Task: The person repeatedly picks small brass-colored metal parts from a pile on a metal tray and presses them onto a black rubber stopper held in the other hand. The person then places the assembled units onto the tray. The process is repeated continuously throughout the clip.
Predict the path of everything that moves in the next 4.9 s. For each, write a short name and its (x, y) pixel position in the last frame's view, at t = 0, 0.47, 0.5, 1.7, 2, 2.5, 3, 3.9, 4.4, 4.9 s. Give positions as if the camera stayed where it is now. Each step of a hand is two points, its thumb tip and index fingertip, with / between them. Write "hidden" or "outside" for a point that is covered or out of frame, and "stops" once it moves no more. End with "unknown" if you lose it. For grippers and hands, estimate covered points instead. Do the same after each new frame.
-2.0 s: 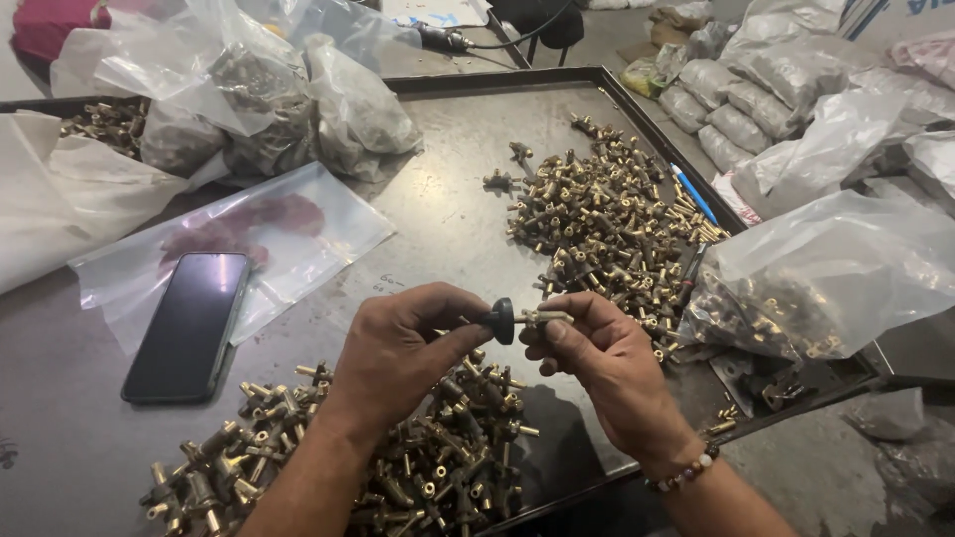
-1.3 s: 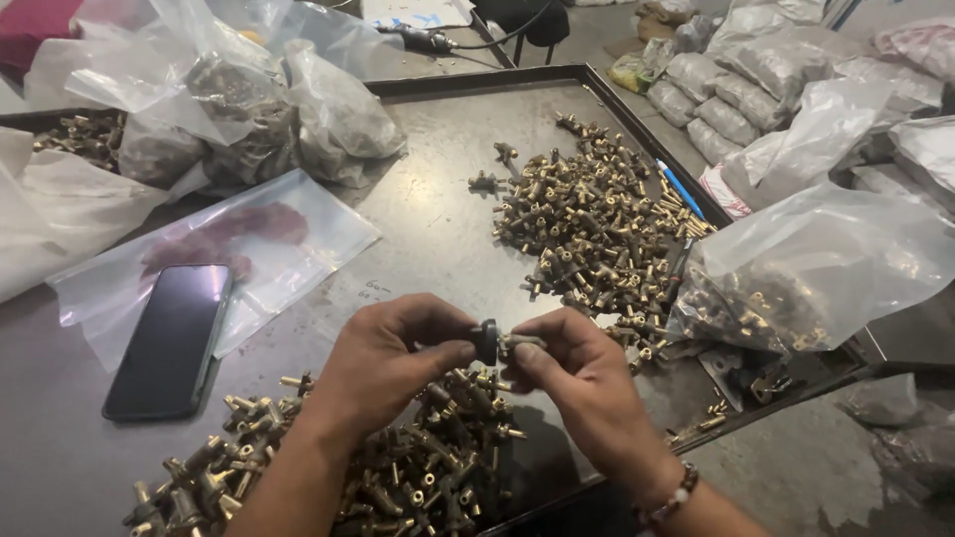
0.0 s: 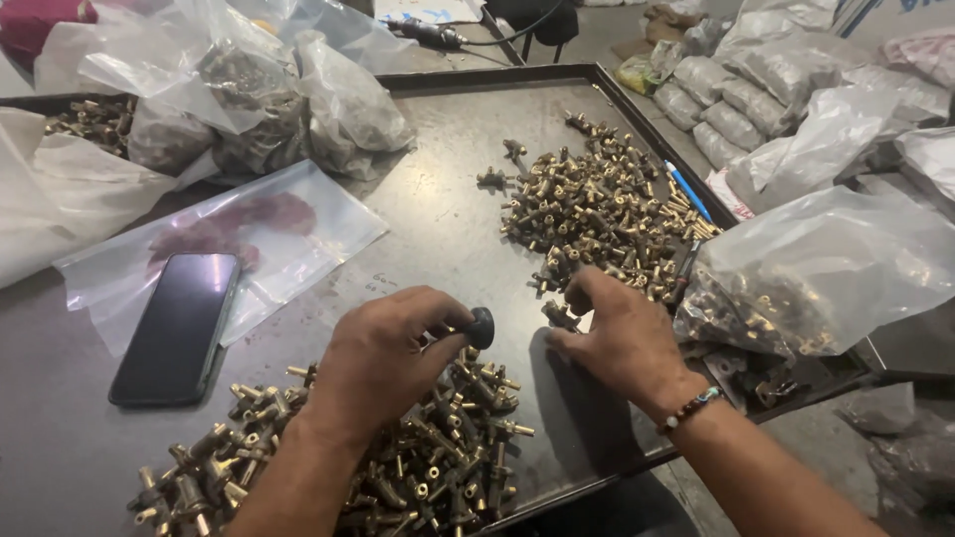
black rubber stopper: (479, 328) (493, 329) (495, 327) (484, 349) (494, 341) (457, 303) (470, 320) (576, 421) (534, 368) (543, 376)
small brass part: (561, 316) (550, 302) (556, 304) (511, 353) (520, 349) hidden hidden hidden hidden hidden
small brass part: hidden hidden hidden hidden hidden hidden (549, 274) (588, 325) (570, 343) (565, 375)
left hand: (464, 342)/(465, 323) (477, 339)/(478, 325) (479, 339)/(479, 324) (466, 336)/(473, 328) (476, 353)/(482, 334) (448, 323)/(448, 301) (455, 333)/(454, 310) (561, 433)/(557, 412) (523, 388)/(512, 371) (526, 387)/(526, 372)
right hand: (551, 338)/(576, 305) (541, 320)/(542, 298) (540, 315)/(538, 292) (520, 371)/(525, 353) (531, 351)/(531, 345) (531, 353)/(529, 336) (559, 273)/(560, 261) (623, 316)/(612, 307) (599, 349)/(580, 328) (583, 390)/(574, 372)

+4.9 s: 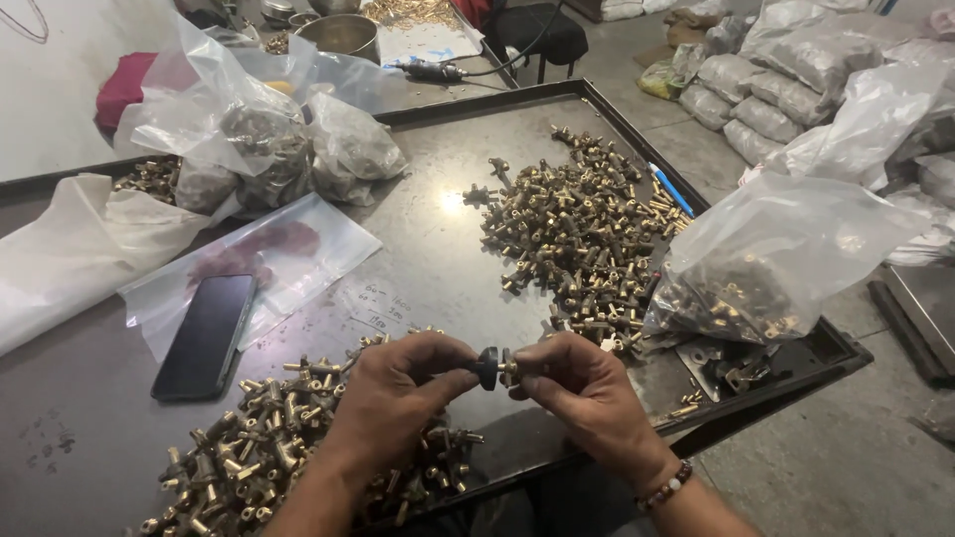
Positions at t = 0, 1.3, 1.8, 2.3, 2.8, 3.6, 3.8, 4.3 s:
black rubber stopper: (488, 368) (495, 361) (497, 369) (498, 380) (492, 395) (456, 376) (472, 380) (485, 385)
small brass part: (512, 368) (522, 357) (517, 368) (516, 380) (514, 399) hidden hidden hidden
small brass part: hidden hidden hidden hidden hidden (568, 323) (560, 332) (535, 332)
left hand: (471, 378)/(473, 366) (482, 374)/(483, 363) (486, 387)/(488, 366) (478, 384)/(480, 378) (475, 408)/(474, 396) (438, 393)/(439, 369) (454, 398)/(458, 376) (470, 403)/(469, 380)
right hand: (528, 381)/(522, 366) (540, 361)/(534, 347) (533, 376)/(527, 359) (528, 388)/(527, 375) (521, 393)/(513, 397) (577, 326)/(565, 310) (561, 322)/(549, 313) (524, 348)/(545, 334)

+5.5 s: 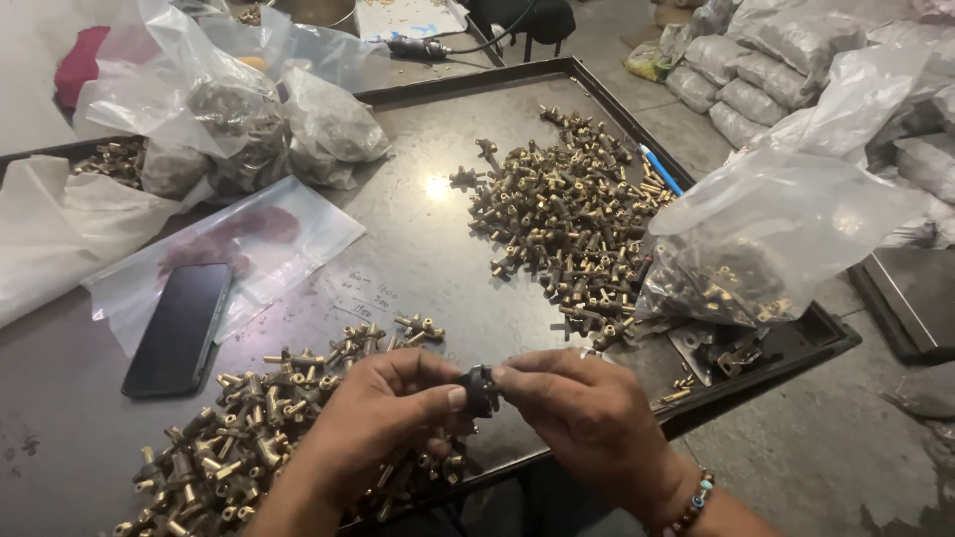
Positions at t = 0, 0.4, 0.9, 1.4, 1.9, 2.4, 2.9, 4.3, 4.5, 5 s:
black rubber stopper: (477, 391) (448, 384) (319, 373) (405, 353) (455, 360) (430, 363) (322, 350) (487, 363) (491, 383) (451, 394)
small brass part: (497, 385) (471, 383) hidden hidden hidden hidden hidden hidden hidden hidden
small brass part: hidden hidden hidden (473, 330) (482, 362) (448, 358) hidden hidden hidden hidden
small brass part: hidden hidden hidden hidden hidden hidden hidden (517, 361) (512, 378) (471, 391)
left hand: (459, 394)/(466, 387) (431, 402)/(434, 381) (305, 397)/(299, 369) (388, 372)/(384, 349) (435, 378)/(436, 351) (414, 375)/(413, 359) (309, 375)/(299, 346) (473, 379)/(475, 360) (472, 393)/(474, 381) (432, 421)/(432, 391)
right hand: (514, 395)/(501, 372) (489, 382)/(475, 387) (509, 243)/(482, 229) (488, 334)/(476, 320) (496, 347)/(480, 363) (453, 349)/(453, 369) (417, 369)/(407, 347) (537, 363)/(525, 349) (523, 389)/(516, 367) (491, 382)/(478, 385)

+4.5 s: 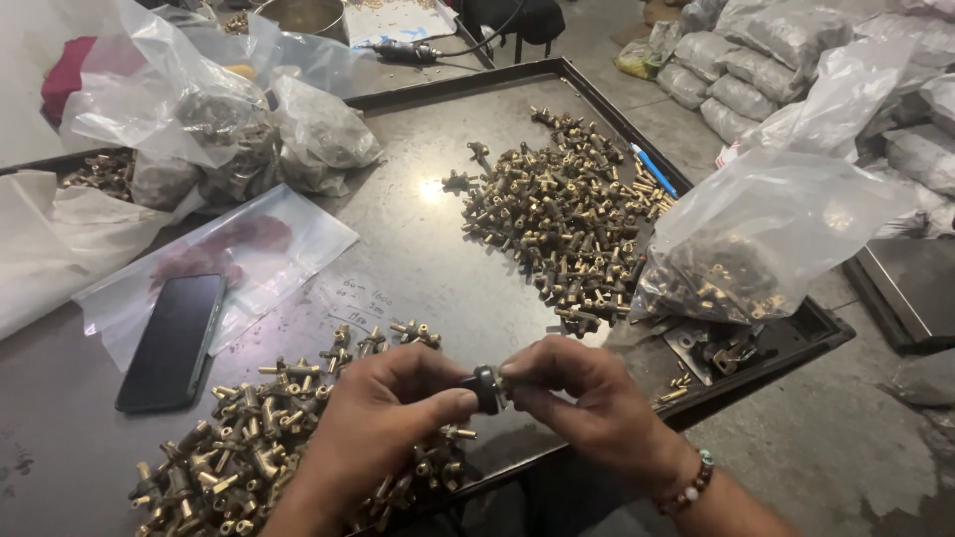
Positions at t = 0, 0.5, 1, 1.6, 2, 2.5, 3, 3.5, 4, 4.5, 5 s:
black rubber stopper: (485, 389) (444, 402) (284, 385) (414, 383) (487, 369) (481, 394) (445, 394) (311, 376) (356, 382) (391, 385) (450, 375)
small brass part: (506, 383) (465, 398) hidden hidden hidden hidden hidden hidden hidden hidden hidden
small brass part: hidden hidden hidden (559, 333) (518, 365) (499, 393) (468, 390) hidden hidden hidden hidden
small brass part: hidden hidden hidden hidden hidden hidden hidden hidden (534, 270) (511, 337) (493, 339)
left hand: (466, 400)/(468, 388) (426, 430)/(426, 400) (270, 417)/(259, 387) (402, 399)/(398, 370) (472, 384)/(473, 367) (457, 393)/(465, 388) (423, 410)/(420, 382) (292, 402)/(291, 376) (338, 408)/(334, 380) (372, 408)/(368, 382) (431, 396)/(431, 370)
right hand: (518, 395)/(510, 373) (485, 388)/(472, 391) (500, 359)/(502, 304) (558, 343)/(567, 333) (529, 383)/(514, 363) (507, 406)/(504, 382) (478, 386)/(475, 395) (499, 303)/(485, 284) (554, 286)/(551, 281) (511, 318)/(523, 314) (505, 327)/(506, 328)

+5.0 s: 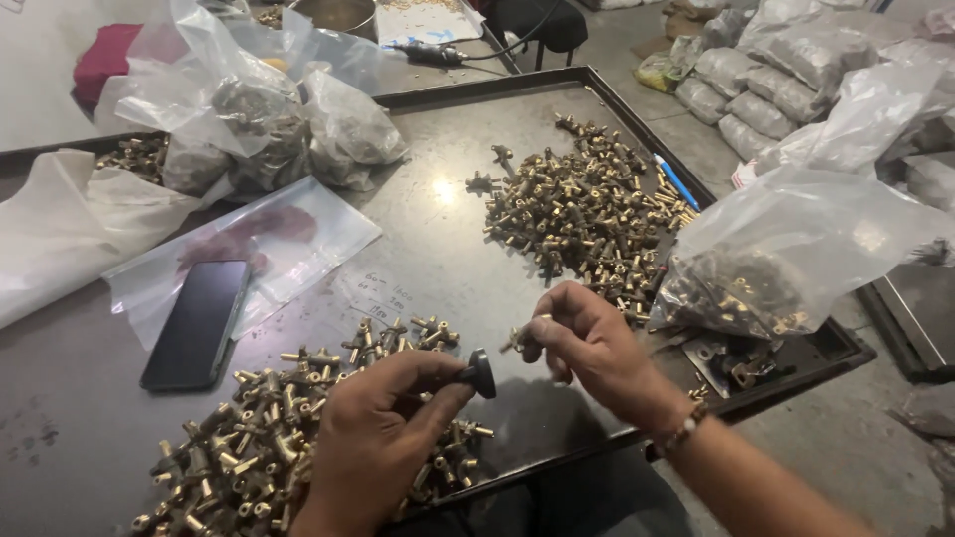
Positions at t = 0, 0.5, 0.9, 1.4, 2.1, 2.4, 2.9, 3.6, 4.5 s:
black rubber stopper: (482, 373) (493, 366) (498, 382) (470, 399) (349, 371) (394, 372) (466, 377) (500, 360) (491, 393)
small brass part: (521, 340) (530, 359) (520, 380) (497, 397) hidden hidden hidden hidden hidden
small brass part: hidden hidden hidden hidden hidden (586, 293) (530, 341) (522, 359) (511, 388)
left hand: (463, 393)/(463, 368) (474, 381)/(475, 365) (481, 399)/(483, 377) (449, 418)/(454, 398) (339, 398)/(327, 368) (379, 392)/(374, 370) (450, 397)/(447, 375) (486, 375)/(484, 358) (476, 417)/(476, 389)
right hand: (534, 329)/(534, 331) (547, 363)/(536, 350) (539, 386)/(530, 367) (505, 405)/(500, 392) (517, 345)/(511, 301) (576, 305)/(593, 291) (541, 352)/(549, 339) (544, 356)/(527, 359) (516, 376)/(514, 399)

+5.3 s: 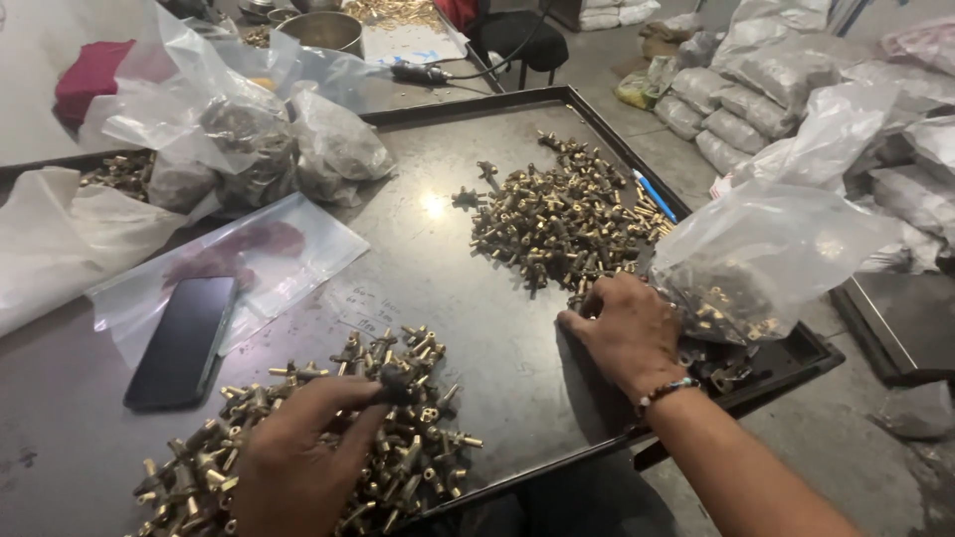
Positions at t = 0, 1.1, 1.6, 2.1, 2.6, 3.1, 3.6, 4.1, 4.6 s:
black rubber stopper: (394, 385) (485, 417) (463, 408) (336, 393) (333, 421) (344, 423) (344, 415) (438, 352) (464, 364)
small brass part: (582, 306) (505, 413) (486, 411) (439, 378) hidden hidden hidden hidden hidden
small brass part: (466, 198) (466, 198) (466, 198) (466, 198) (466, 198) (470, 234) (476, 281) (484, 347) (486, 362)
left hand: (381, 411)/(375, 387) (464, 421)/(471, 417) (442, 424)/(442, 395) (322, 415)/(312, 388) (334, 442)/(314, 426) (336, 444)/(321, 427) (336, 433)/(327, 412) (425, 371)/(424, 350) (446, 381)/(447, 361)
right hand: (565, 317)/(592, 312) (522, 419)/(513, 400) (496, 411)/(488, 403) (454, 381)/(445, 379) (441, 239)/(442, 203) (459, 240)/(469, 244) (527, 330)/(531, 320) (510, 334)/(497, 327) (506, 360)/(494, 351)

